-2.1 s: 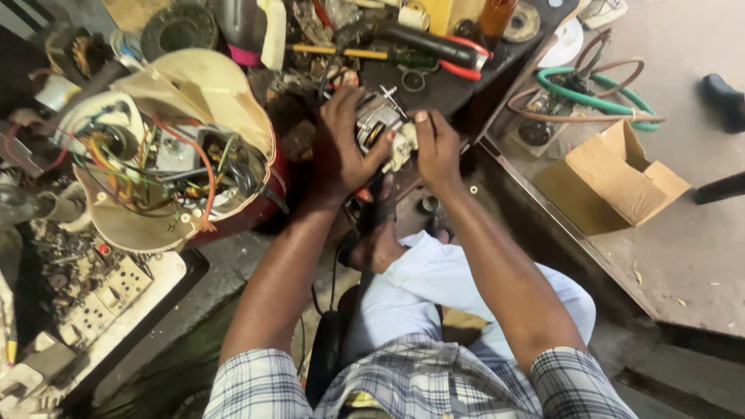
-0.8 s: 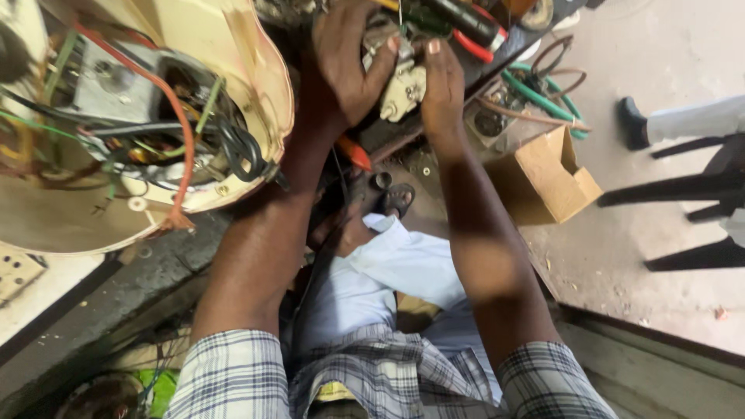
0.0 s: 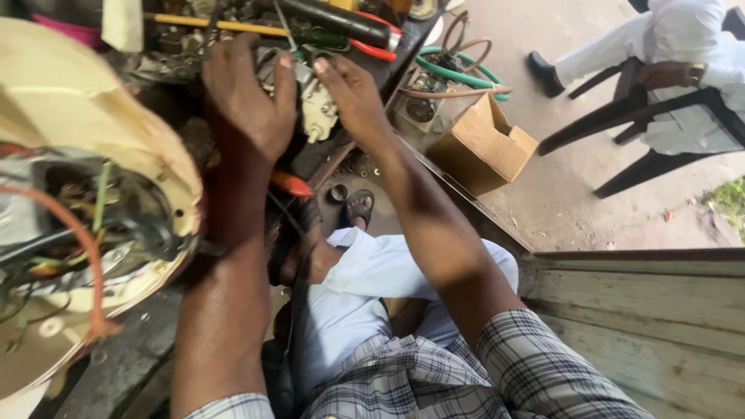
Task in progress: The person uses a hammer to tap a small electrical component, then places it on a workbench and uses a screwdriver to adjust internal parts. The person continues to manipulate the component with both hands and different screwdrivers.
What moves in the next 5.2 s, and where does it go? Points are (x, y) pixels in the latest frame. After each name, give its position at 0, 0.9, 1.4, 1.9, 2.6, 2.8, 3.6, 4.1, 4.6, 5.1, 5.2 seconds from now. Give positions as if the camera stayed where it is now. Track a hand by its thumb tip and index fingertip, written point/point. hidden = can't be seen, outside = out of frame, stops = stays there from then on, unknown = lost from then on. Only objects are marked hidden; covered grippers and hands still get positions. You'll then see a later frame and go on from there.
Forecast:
small metal electric motor with white plastic gearbox: (303, 91) (313, 97) (318, 97) (316, 93) (305, 93) (308, 97) (305, 95) (297, 86) stops
left hand: (284, 61)/(252, 36) (285, 51)/(252, 33) (288, 54)/(254, 32) (287, 55)/(254, 36) (280, 58)/(251, 39) (282, 54)/(246, 31) (252, 40)/(228, 46) (227, 48)/(203, 55) (230, 47)/(226, 60) (215, 64)/(211, 74) (216, 62)/(213, 74)
right hand: (320, 60)/(307, 72) (333, 63)/(325, 74) (340, 69)/(337, 89) (345, 72)/(339, 72) (323, 71)/(326, 85) (331, 82)/(327, 87) (348, 66)/(339, 53) (333, 79)/(338, 42) (334, 84)/(339, 49) stops

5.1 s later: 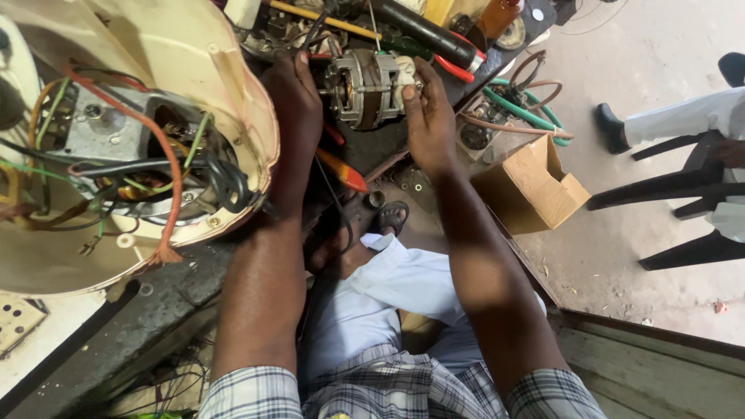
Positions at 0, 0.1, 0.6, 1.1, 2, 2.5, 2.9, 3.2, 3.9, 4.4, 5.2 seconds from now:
small metal electric motor with white plastic gearbox: (368, 90) (368, 88) (366, 87) (369, 91) (374, 92) (374, 92) (374, 99) (376, 107) (377, 103) (378, 99) (383, 100)
green-handled screwdriver: (378, 47) (378, 47) (378, 47) (378, 47) (378, 47) (378, 47) (378, 47) (378, 47) (379, 48) (453, 117) (415, 157)
left hand: (302, 49)/(295, 58) (304, 47)/(297, 59) (306, 58)/(295, 51) (286, 84)/(278, 92) (295, 84)/(291, 109) (295, 93)/(289, 114) (347, 105)/(312, 70) (391, 124)/(344, 54) (391, 130)/(340, 49) (397, 127)/(348, 45) (403, 123)/(354, 46)
right hand: (408, 88)/(417, 60) (409, 86)/(417, 58) (406, 86)/(421, 57) (411, 83)/(426, 60) (410, 80)/(419, 55) (406, 108)/(414, 52) (399, 129)/(423, 72) (380, 149)/(400, 100) (392, 71)/(393, 56) (459, 130)/(460, 120) (417, 168)/(429, 150)

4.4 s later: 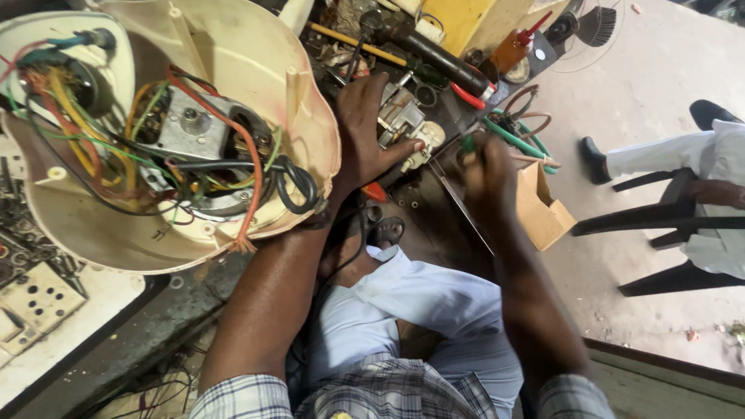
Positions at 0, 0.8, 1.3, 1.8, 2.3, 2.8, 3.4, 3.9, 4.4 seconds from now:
green-handled screwdriver: (468, 142) (436, 175) (437, 170) (452, 177) (461, 157) (456, 155) stops
left hand: (417, 147)/(381, 74) (423, 144)/(386, 75) (421, 145)/(384, 77) (418, 144)/(383, 83) stops
right hand: (470, 154)/(471, 145) (434, 185)/(446, 169) (433, 178)/(443, 166) (447, 181)/(457, 176) (455, 164)/(468, 149) (450, 162)/(461, 148) stops

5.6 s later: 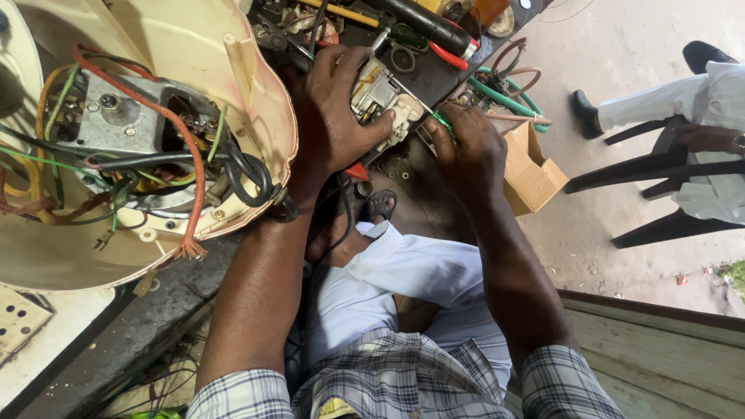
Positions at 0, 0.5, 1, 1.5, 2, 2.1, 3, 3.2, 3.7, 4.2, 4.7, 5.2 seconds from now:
small metal electric motor with white plastic gearbox: (382, 98) (381, 99) (381, 100) (382, 101) (382, 98) (383, 100) (381, 100) (382, 103) (382, 107) (380, 102) (409, 94) (395, 80)
green-handled screwdriver: (434, 115) (432, 115) (431, 117) (431, 115) (431, 116) (433, 116) (432, 126) (432, 127) (435, 133) (423, 126) (466, 124) hidden
left hand: (389, 117)/(366, 50) (390, 120)/(367, 52) (390, 122)/(369, 55) (390, 121)/(368, 55) (389, 119)/(367, 54) (390, 121)/(369, 56) (392, 116)/(371, 61) (392, 117)/(371, 62) (391, 119)/(372, 63) (399, 126)/(369, 54) (407, 135)/(375, 47) (336, 79)/(338, 50)
right hand: (432, 122)/(441, 110) (437, 115)/(433, 124) (438, 118)/(438, 116) (437, 118)/(441, 122) (434, 115)/(439, 116) (437, 113)/(434, 123) (428, 130)/(437, 122) (429, 129)/(436, 126) (432, 139)/(431, 138) (408, 125)/(402, 125) (430, 120)/(443, 101) (413, 142)/(402, 123)

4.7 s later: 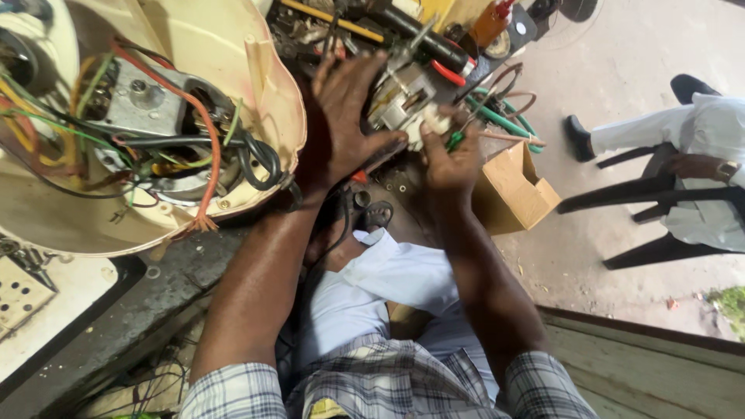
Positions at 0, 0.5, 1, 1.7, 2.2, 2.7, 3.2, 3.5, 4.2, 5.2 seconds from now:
small metal electric motor with white plastic gearbox: (406, 102) (393, 89) (397, 88) (381, 104) (379, 110) (381, 122) (396, 116) (382, 100) (390, 103) (398, 99)
green-handled screwdriver: (459, 134) hidden hidden (443, 306) (504, 375) outside (559, 388) hidden hidden (565, 269)
left hand: (403, 140)/(376, 56) (339, 84)/(342, 58) (386, 104)/(373, 60) (380, 142)/(364, 65) (373, 143)/(358, 72) (380, 152)/(364, 82) (393, 146)/(379, 73) (376, 136)/(362, 65) (386, 140)/(365, 72) (390, 129)/(373, 53)
right hand: (425, 128)/(438, 111) (409, 149)/(399, 131) (412, 183)/(436, 157) (424, 326)/(432, 289) (480, 382)/(496, 353) outside/(582, 413) (549, 388)/(558, 374) (530, 360)/(538, 350) (532, 311)/(541, 308) (558, 271)/(572, 262)

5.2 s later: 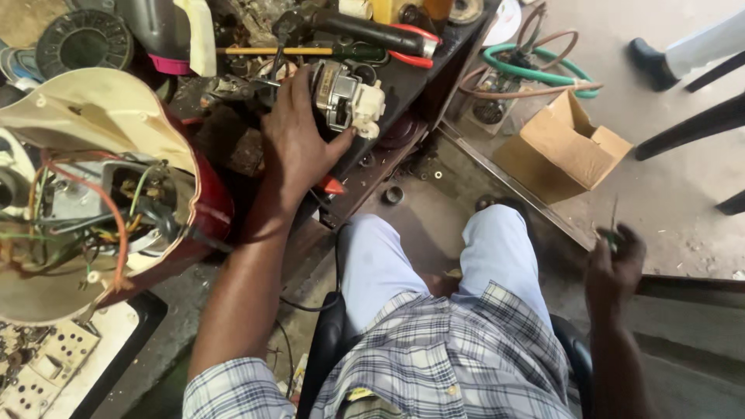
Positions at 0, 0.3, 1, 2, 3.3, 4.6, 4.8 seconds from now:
small metal electric motor with white plastic gearbox: (345, 100) (346, 100) (344, 118) (348, 115) stops
green-handled screwdriver: (611, 233) (536, 220) (439, 226) (425, 189) (400, 169) (401, 156) (408, 160)
left hand: (349, 131)/(300, 64) (351, 137)/(301, 69) (349, 155)/(307, 79) (362, 147)/(312, 79) (366, 150)/(306, 83) (371, 150)/(313, 78) (370, 150)/(314, 79)
right hand: (602, 237)/(620, 223) (529, 228)/(547, 212) (445, 240)/(444, 228) (430, 199)/(434, 185) (406, 180)/(409, 161) (395, 160)/(408, 148) (403, 167)/(411, 155)

